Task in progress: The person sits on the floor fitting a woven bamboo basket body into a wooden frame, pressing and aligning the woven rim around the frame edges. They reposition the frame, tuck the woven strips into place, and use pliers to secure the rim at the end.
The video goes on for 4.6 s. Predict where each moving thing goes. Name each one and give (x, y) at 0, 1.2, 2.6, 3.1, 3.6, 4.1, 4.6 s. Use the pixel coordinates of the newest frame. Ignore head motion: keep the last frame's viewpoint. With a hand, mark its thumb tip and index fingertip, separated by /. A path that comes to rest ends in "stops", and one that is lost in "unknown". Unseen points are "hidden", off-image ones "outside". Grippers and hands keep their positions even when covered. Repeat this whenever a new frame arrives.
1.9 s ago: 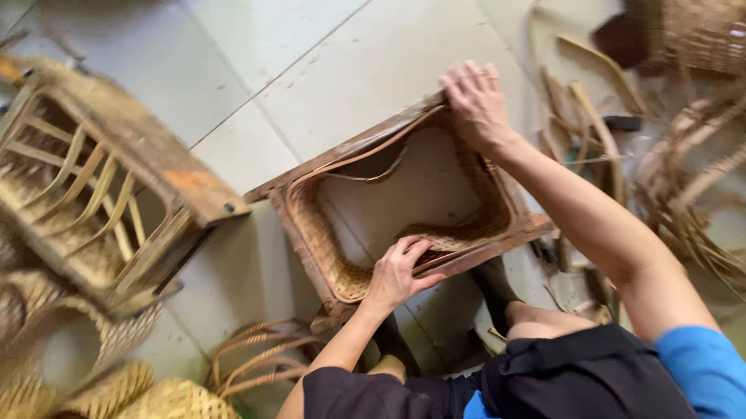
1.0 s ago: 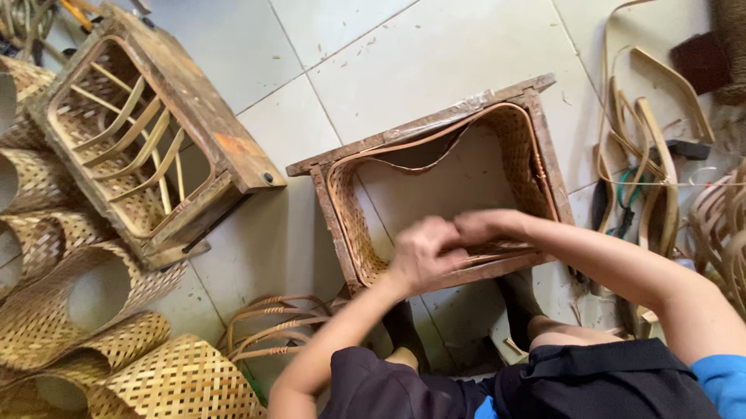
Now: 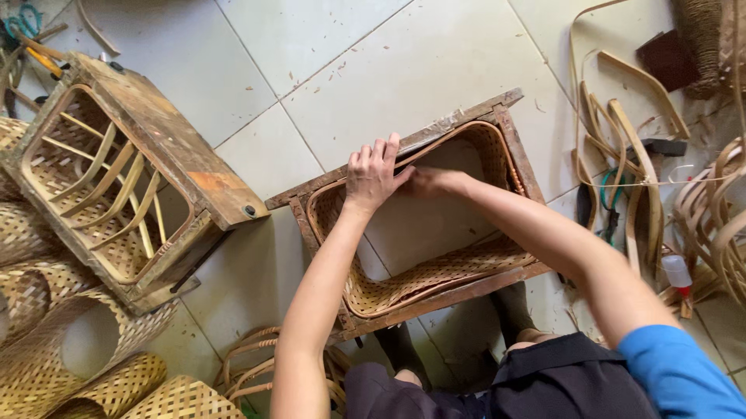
woven bamboo basket body: (413, 219) (412, 222) (413, 235) (418, 224) stops
thin rectangular bamboo hoop: (653, 91) (653, 91) (653, 91) (669, 61) (343, 95) (440, 186) (430, 205)
left hand: (411, 167)/(392, 134) (410, 164)/(389, 138) (435, 300)/(432, 290) (426, 262)/(424, 238) (382, 225)/(416, 184) (485, 245)/(487, 236) (478, 254)/(479, 247)
right hand: (402, 199)/(396, 195) (394, 211)/(380, 196) (476, 253)/(462, 243) (595, 151)/(598, 153) (462, 264)/(456, 251) (541, 89)/(520, 77) (433, 136)/(439, 126)

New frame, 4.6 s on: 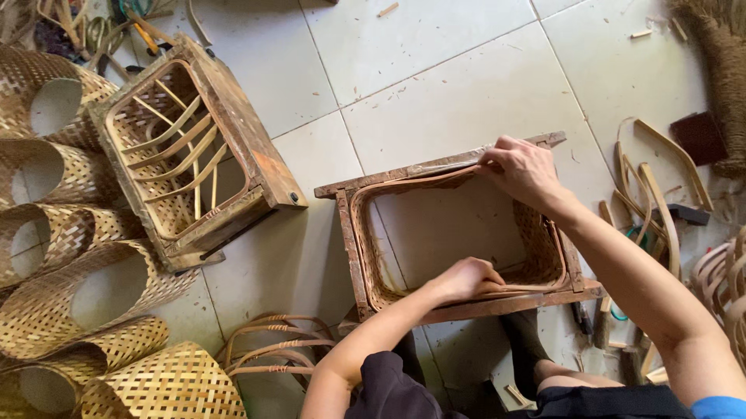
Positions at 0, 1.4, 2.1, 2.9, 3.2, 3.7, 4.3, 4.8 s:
thin rectangular bamboo hoop: (460, 233) (450, 239) (451, 242) (446, 245) (448, 245) (445, 249) (442, 258) (442, 258)
left hand: (499, 289)/(500, 283) (423, 214)/(425, 191) (438, 199)/(426, 207) (393, 294)/(388, 294) (396, 289)/(390, 292) (394, 289)/(389, 292) (462, 304)/(466, 297) (471, 320)/(479, 311)
right hand: (479, 168)/(485, 160) (535, 219)/(527, 189) (519, 237)/(509, 211) (452, 287)/(440, 280) (454, 266)/(437, 259) (449, 284)/(445, 280) (508, 264)/(496, 254) (692, 287)/(689, 276)

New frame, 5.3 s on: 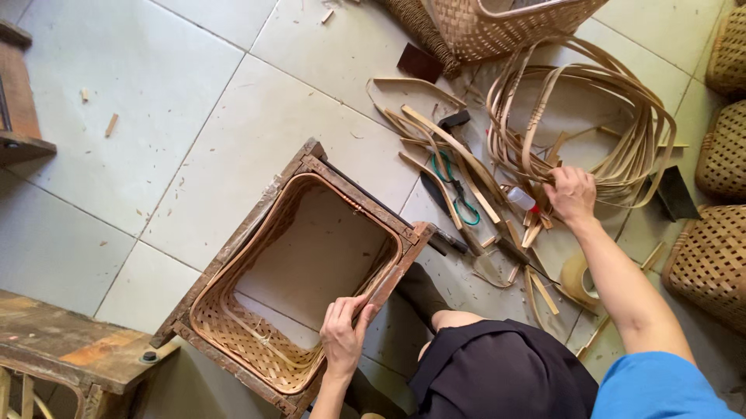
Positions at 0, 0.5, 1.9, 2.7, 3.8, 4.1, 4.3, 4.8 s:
bamboo rim hoop: (583, 122) (583, 122) (316, 221) (298, 233) (280, 243) (297, 249) stops
left hand: (372, 306)/(363, 296) (370, 303)/(359, 293) (312, 341)/(306, 336) (334, 353)/(306, 345) (337, 356)/(311, 357) stops
right hand: (542, 184)/(550, 169) (554, 177)/(553, 166) (369, 292)/(340, 303) (346, 305)/(336, 307) (303, 144)/(308, 147) (340, 161)/(335, 157) (342, 168)/(336, 160) (415, 241)/(389, 234)

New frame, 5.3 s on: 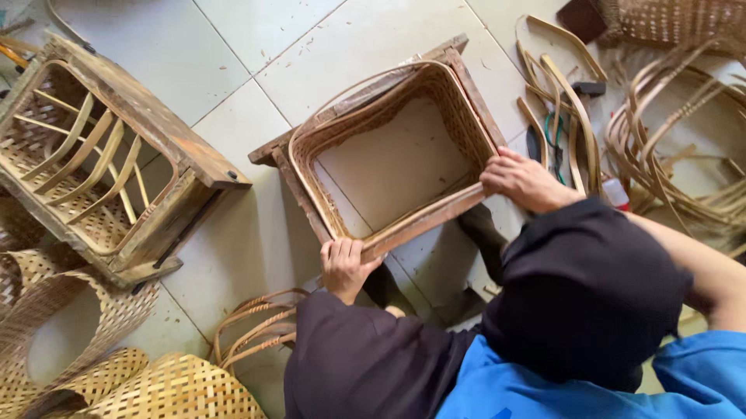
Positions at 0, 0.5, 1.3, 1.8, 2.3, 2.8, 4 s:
bamboo rim hoop: (387, 151) (386, 146) (395, 158) (394, 154) (393, 162) (395, 167) (390, 148)
left hand: (380, 257)/(361, 248) (383, 245)/(361, 239) (387, 265)/(363, 259) (388, 267)/(364, 258) (385, 267)/(364, 258) (305, 189)/(291, 193) (305, 194)/(302, 187)
right hand: (493, 190)/(480, 179) (482, 194)/(494, 177) (310, 209)/(313, 195) (311, 212)/(314, 192) (364, 110)/(352, 110) (376, 136)/(361, 130) (368, 135)/(350, 119)

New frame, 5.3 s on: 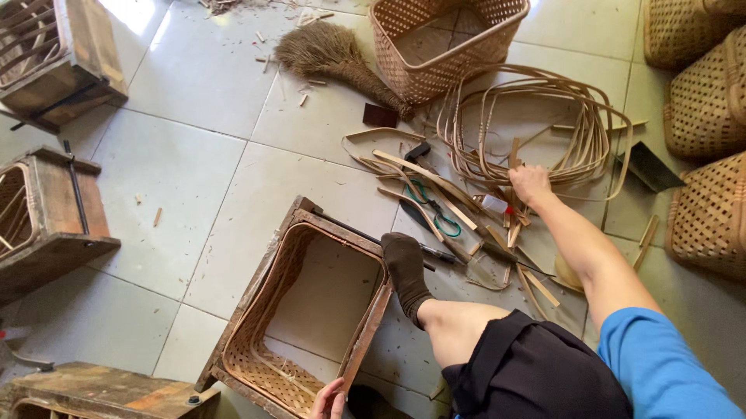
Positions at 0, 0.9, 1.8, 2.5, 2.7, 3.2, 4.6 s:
bamboo rim hoop: hidden (383, 112) (326, 260) (317, 269) (317, 272) (318, 279) (308, 287)
left hand: (345, 381)/(341, 364) (330, 374)/(325, 361) (334, 382)/(330, 366) (363, 382)/(332, 378) (363, 383)/(334, 379) (361, 384)/(339, 386) (367, 391)/(342, 391)
right hand: (508, 174)/(509, 168) (359, 213)/(350, 214) (380, 328)/(351, 339) (361, 342)/(347, 350) (361, 346)/(353, 353) (347, 319)/(343, 327) (317, 200)/(319, 203)

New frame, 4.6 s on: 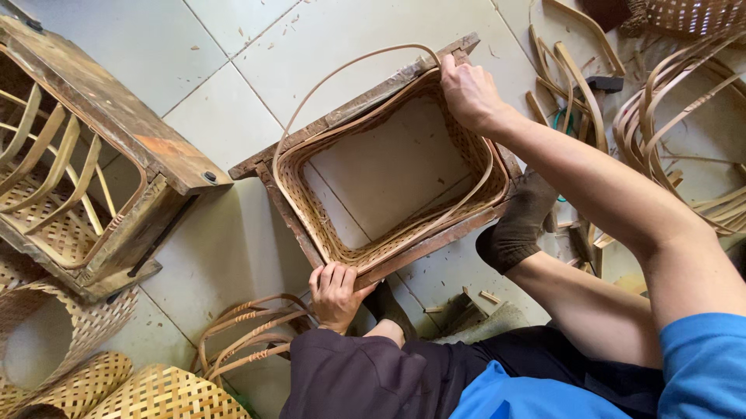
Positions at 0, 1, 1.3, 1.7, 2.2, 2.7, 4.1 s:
left hand: (375, 284)/(353, 270) (374, 275)/(352, 267) (374, 270)/(352, 265) (370, 275)/(358, 257) (369, 288)/(374, 266) (374, 266)/(351, 251) (376, 132)/(377, 114)
right hand: (459, 68)/(454, 73) (491, 200)/(487, 170) (496, 197)/(491, 183) (490, 185)/(486, 175) (471, 191)/(481, 180) (350, 94)/(332, 82) (294, 210)/(296, 195)

